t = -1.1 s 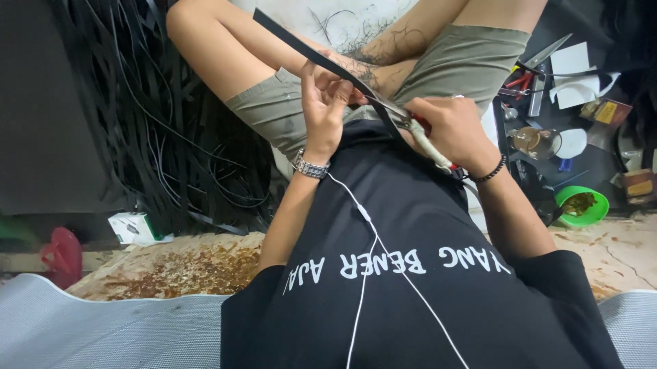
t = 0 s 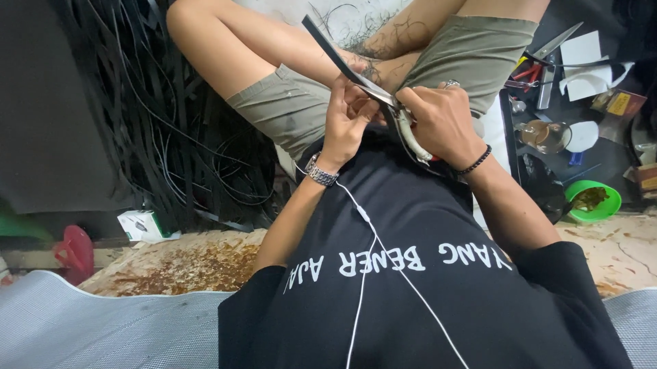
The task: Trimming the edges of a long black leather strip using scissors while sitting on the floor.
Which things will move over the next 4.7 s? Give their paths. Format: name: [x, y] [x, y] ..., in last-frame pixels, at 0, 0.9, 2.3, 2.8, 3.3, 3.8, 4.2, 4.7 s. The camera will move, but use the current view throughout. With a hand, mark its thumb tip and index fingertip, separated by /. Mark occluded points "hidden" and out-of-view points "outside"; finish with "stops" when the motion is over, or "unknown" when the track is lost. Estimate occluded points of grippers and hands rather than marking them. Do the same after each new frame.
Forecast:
long black leather strip: [375, 95] [370, 84] [398, 129] [396, 129] [397, 137] [405, 155] [409, 160] [411, 160]
scissors with white wrapped handle: [398, 113] [405, 106] [399, 108] [416, 102] [420, 105] [400, 118] [401, 119] [426, 85]
left hand: [375, 105]/[359, 65] [364, 90]/[345, 47] [372, 99]/[349, 58] [369, 101]/[346, 63] [345, 86]/[327, 56] [364, 99]/[348, 69] [369, 103]/[354, 75] [362, 98]/[346, 66]
right hand: [408, 108]/[408, 103] [396, 115]/[401, 108] [411, 103]/[406, 111] [399, 109]/[403, 108] [396, 115]/[407, 126] [403, 112]/[404, 117] [403, 109]/[405, 115] [423, 98]/[436, 90]

